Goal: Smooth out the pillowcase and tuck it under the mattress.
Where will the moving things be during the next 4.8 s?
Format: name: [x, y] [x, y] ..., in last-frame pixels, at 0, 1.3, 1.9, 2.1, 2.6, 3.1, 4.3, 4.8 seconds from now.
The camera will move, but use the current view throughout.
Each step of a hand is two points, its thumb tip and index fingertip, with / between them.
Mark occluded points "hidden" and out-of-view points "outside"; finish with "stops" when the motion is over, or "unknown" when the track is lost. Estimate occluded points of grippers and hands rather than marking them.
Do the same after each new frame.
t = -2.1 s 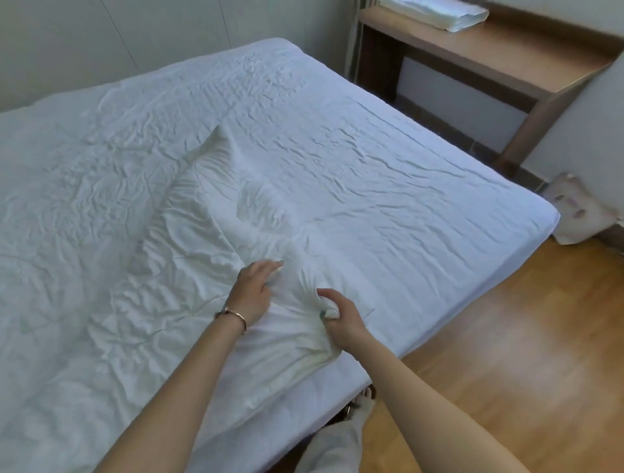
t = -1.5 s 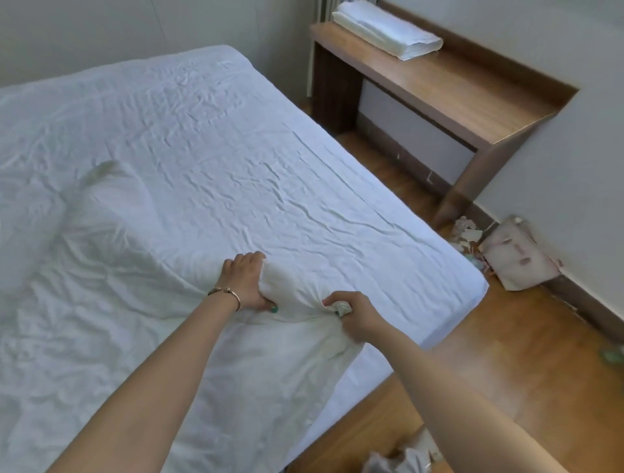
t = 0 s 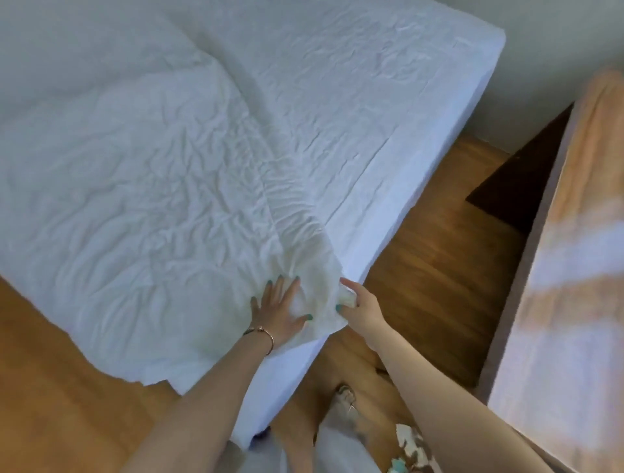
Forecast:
white quilted duvet: [156, 205] [141, 137] [238, 114] [267, 121] [256, 136] [216, 81] [233, 158] [182, 182]
left hand: [309, 313]/[297, 276] [246, 271]/[236, 227] [370, 203]/[360, 178] [408, 191]/[395, 172] [377, 167]/[360, 166] [317, 95]/[296, 100] [280, 286]/[256, 279] [210, 350]/[134, 376]
right hand: [338, 308]/[340, 282] [297, 195]/[271, 203] [393, 142]/[383, 150] [434, 134]/[409, 141] [409, 144]/[393, 139] [346, 129]/[355, 128] [308, 237]/[289, 229] [306, 287]/[287, 293]

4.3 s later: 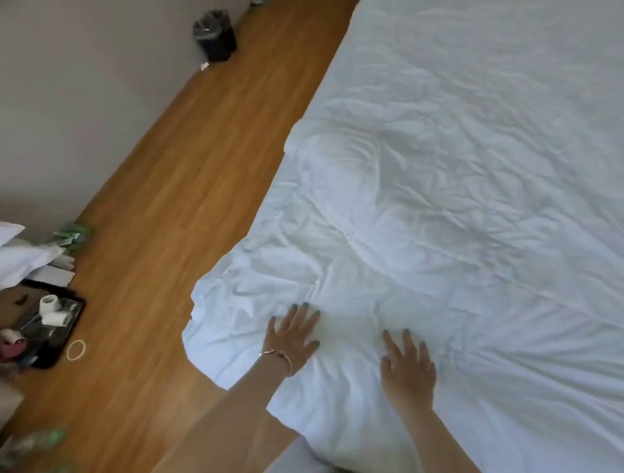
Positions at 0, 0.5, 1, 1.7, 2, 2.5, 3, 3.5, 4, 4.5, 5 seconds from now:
white quilted duvet: [439, 224] [374, 194] [378, 205] [399, 248] [397, 241] [386, 242] [434, 238] [424, 236] [549, 279] outside outside
left hand: [316, 338]/[317, 309] [242, 294]/[215, 248] [240, 304]/[232, 273] [204, 378]/[197, 354] outside/[245, 439] [215, 364]/[186, 360] [270, 392]/[253, 382] [440, 392]/[445, 373] outside outside outside
right hand: [387, 354]/[388, 326] [323, 372]/[311, 350] [292, 342]/[310, 307] [304, 410]/[313, 373] [271, 454]/[282, 404] [268, 410]/[283, 374] [331, 394]/[334, 355] [438, 413]/[440, 357] outside outside outside

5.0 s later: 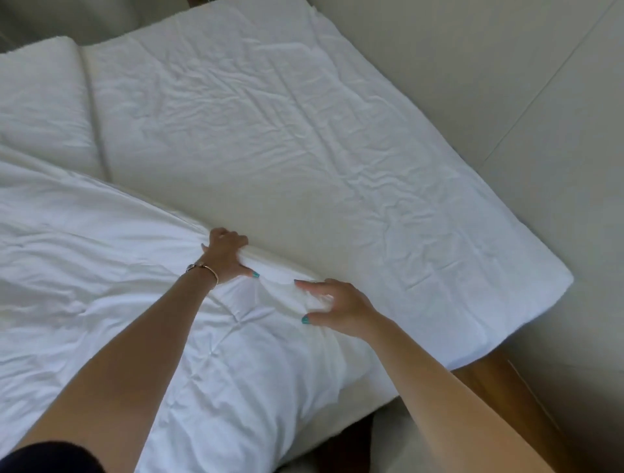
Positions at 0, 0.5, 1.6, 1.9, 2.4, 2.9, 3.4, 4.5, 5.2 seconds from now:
white quilted duvet: [137, 283] [339, 227] [383, 220] [379, 218] [2, 335] stops
left hand: [260, 282]/[247, 253] [482, 218]/[474, 193] [468, 176]/[453, 172] [446, 213]/[431, 200] [390, 350]/[389, 330] outside/[193, 455] outside outside outside
right hand: [302, 320]/[295, 280] [522, 261]/[525, 222] [548, 264]/[551, 265] [500, 257]/[502, 244] [420, 321]/[423, 294] [282, 443]/[270, 409] outside/[194, 461] outside outside

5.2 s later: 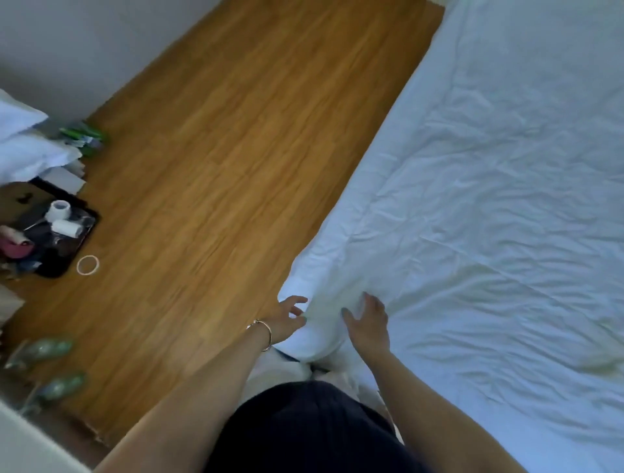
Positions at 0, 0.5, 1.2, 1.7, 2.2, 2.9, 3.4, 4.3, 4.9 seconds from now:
white quilted duvet: [502, 224] [502, 224] [502, 224] [502, 224] [507, 186] [499, 145] [502, 136] [440, 215] [445, 222]
left hand: [304, 315]/[306, 299] [240, 253]/[243, 243] [270, 177]/[273, 183] [391, 119]/[402, 128] [434, 118]/[441, 128] [399, 87]/[407, 106] [376, 123]/[383, 139] [354, 202]/[355, 227] [334, 179]/[347, 198]
right hand: [345, 307]/[366, 292] [265, 278]/[285, 270] [308, 199]/[323, 201] [397, 137]/[423, 147] [423, 153]/[435, 156] [379, 119]/[385, 132] [352, 156]/[366, 169] [310, 289]/[345, 286] [292, 230]/[311, 234]

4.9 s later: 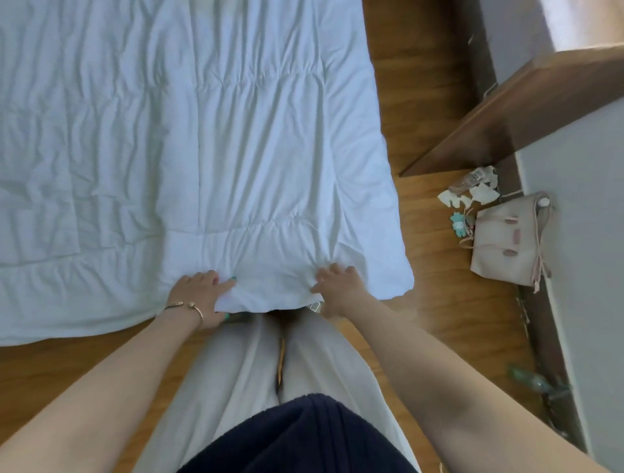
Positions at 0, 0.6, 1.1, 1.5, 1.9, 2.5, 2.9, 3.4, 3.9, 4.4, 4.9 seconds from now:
white quilted duvet: [195, 151] [49, 126] [49, 126] [49, 126] [49, 126] [49, 126] outside outside [148, 128] stops
left hand: [228, 308]/[235, 277] [140, 310]/[157, 280] outside outside outside outside outside outside outside outside outside
right hand: [322, 303]/[307, 282] [186, 288]/[172, 259] outside outside outside outside outside outside outside outside outside

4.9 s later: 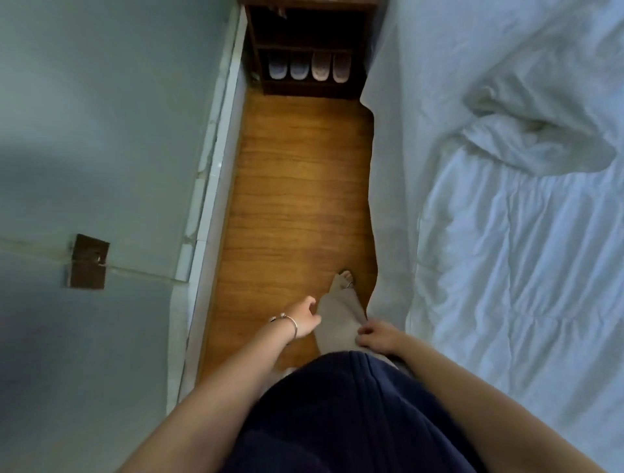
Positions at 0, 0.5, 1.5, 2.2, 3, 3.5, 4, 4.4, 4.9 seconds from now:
white quilted duvet: [531, 224] [531, 224] [531, 224] outside outside outside outside outside outside
left hand: [320, 317]/[315, 306] [355, 149]/[353, 153] [469, 17]/[466, 31] outside outside outside outside outside outside
right hand: [354, 339]/[357, 335] [410, 154]/[411, 158] [496, 77]/[516, 41] outside outside outside outside outside outside

